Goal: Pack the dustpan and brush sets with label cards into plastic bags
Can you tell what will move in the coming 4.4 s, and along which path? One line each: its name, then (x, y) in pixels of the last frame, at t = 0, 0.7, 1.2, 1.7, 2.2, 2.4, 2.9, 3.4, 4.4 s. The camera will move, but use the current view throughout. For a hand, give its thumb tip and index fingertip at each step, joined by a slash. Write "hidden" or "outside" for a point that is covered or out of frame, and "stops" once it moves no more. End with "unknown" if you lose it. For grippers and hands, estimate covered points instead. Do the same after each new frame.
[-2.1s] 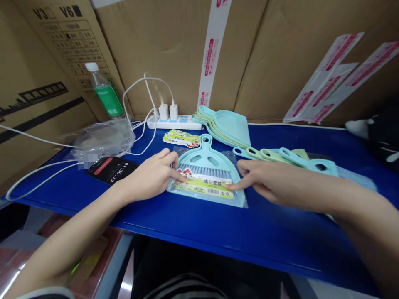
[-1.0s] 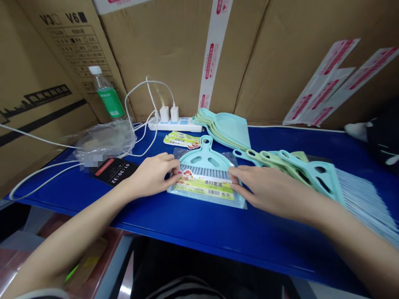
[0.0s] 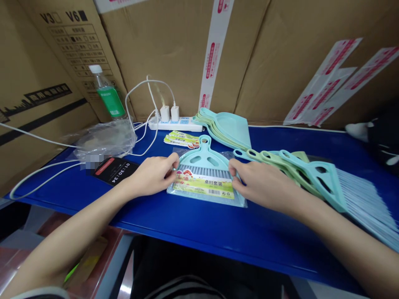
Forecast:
bagged blue dustpan and brush set with label: (206, 175) (205, 171) (206, 175) (204, 172) (203, 168) (204, 164) (203, 170) (203, 167) (201, 168)
left hand: (173, 173)/(174, 171) (182, 183)/(197, 183) (173, 176)/(186, 185) (172, 177)/(173, 177) (169, 176)/(169, 173) (169, 173)/(169, 171) (170, 176)/(168, 174) (172, 176)/(169, 178) (172, 177)/(168, 178)
right hand: (236, 176)/(233, 179) (227, 183)/(205, 189) (246, 183)/(232, 193) (237, 183)/(233, 179) (236, 178)/(228, 170) (239, 175)/(233, 168) (235, 177)/(228, 175) (236, 173)/(225, 161) (224, 179)/(204, 182)

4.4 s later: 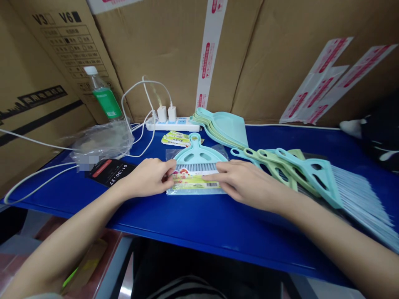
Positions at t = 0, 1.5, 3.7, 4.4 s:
bagged blue dustpan and brush set with label: (198, 168) (201, 169) hidden (283, 132)
left hand: (170, 177)/(166, 179) (175, 178)/(164, 178) (178, 194)/(174, 198) (181, 194)/(175, 198)
right hand: (221, 178)/(202, 182) (223, 168)/(219, 160) unknown

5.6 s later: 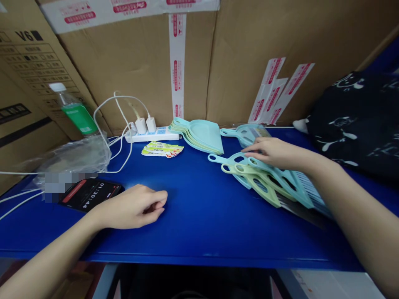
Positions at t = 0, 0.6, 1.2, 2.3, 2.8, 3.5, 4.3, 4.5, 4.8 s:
light blue dustpan: (203, 132) (203, 132) (203, 132) (208, 131) (197, 129) (184, 180) (195, 207) stops
light blue hand brush: (300, 184) (301, 188) (307, 188) (276, 171) (277, 169) (253, 167) (193, 200) (190, 201) (188, 200)
left hand: (160, 209)/(153, 215) (160, 209)/(154, 214) (169, 203)/(161, 211) (200, 142)/(202, 145) (188, 146)/(191, 150) (186, 208)/(184, 212) (197, 238)/(197, 237) (196, 240)/(197, 239) (200, 240)/(198, 241)
right hand: (242, 154)/(239, 158) (246, 179)/(237, 167) (242, 171)/(236, 156) (228, 168)/(222, 161) (230, 164)/(218, 157) (214, 175)/(201, 171) (158, 195)/(151, 188) (155, 194)/(148, 186) (174, 196)/(163, 186)

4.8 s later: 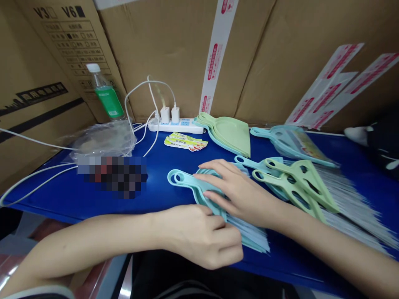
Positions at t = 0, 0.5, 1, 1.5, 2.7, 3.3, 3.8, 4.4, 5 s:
light blue dustpan: (224, 205) (224, 205) (229, 206) (232, 209) (231, 211) (232, 210) (232, 211) (230, 209) (223, 207)
left hand: (234, 241)/(227, 241) (223, 225)/(220, 229) (188, 173)/(180, 182) (199, 175)/(195, 180) (200, 179)/(195, 181) (202, 180)/(195, 182) (200, 181)/(194, 185) (196, 183)/(193, 184) (186, 183)/(184, 187)
right hand: (204, 190)/(191, 178) (202, 197)/(186, 179) (198, 207)/(188, 176) (202, 208)/(188, 176) (201, 209)/(187, 177) (199, 208)/(187, 177) (200, 208)/(186, 176) (201, 204)/(190, 172) (206, 200)/(200, 163)

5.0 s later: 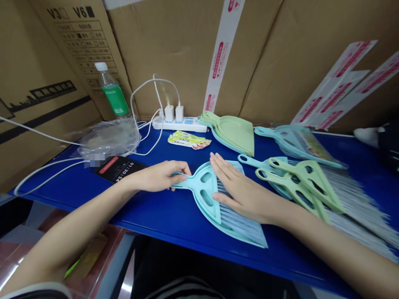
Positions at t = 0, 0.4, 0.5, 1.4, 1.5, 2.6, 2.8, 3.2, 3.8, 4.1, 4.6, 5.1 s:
light blue dustpan: (224, 202) (220, 200) (218, 200) (215, 197) stops
light blue hand brush: (218, 195) (212, 193) (211, 193) (208, 191) stops
left hand: (189, 178)/(187, 183) (186, 178)/(181, 183) (185, 177)/(179, 182) (181, 178)/(176, 182) stops
right hand: (208, 195)/(203, 160) (210, 194)/(208, 162) (211, 191)/(208, 163) (224, 174)/(218, 172) (224, 174)/(218, 172) (230, 179)/(230, 188) (236, 177)/(239, 186) (237, 179)/(240, 189) (235, 183)/(238, 194) (242, 181)/(246, 192) (225, 180)/(229, 189) (237, 174)/(243, 185)

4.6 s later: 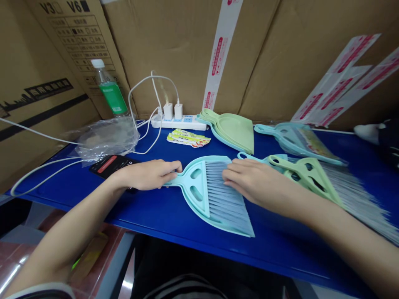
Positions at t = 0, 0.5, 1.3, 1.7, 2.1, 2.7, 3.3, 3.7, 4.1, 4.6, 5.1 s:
right hand: (225, 178)/(229, 188) (236, 172)/(243, 183) (233, 172)/(238, 184) (232, 173)/(241, 184) (230, 171)/(238, 182) (235, 171)/(242, 184) (237, 178)/(239, 185) (238, 175)/(244, 186) (236, 178)/(245, 189) (236, 177)/(244, 188) (232, 175)/(239, 185)

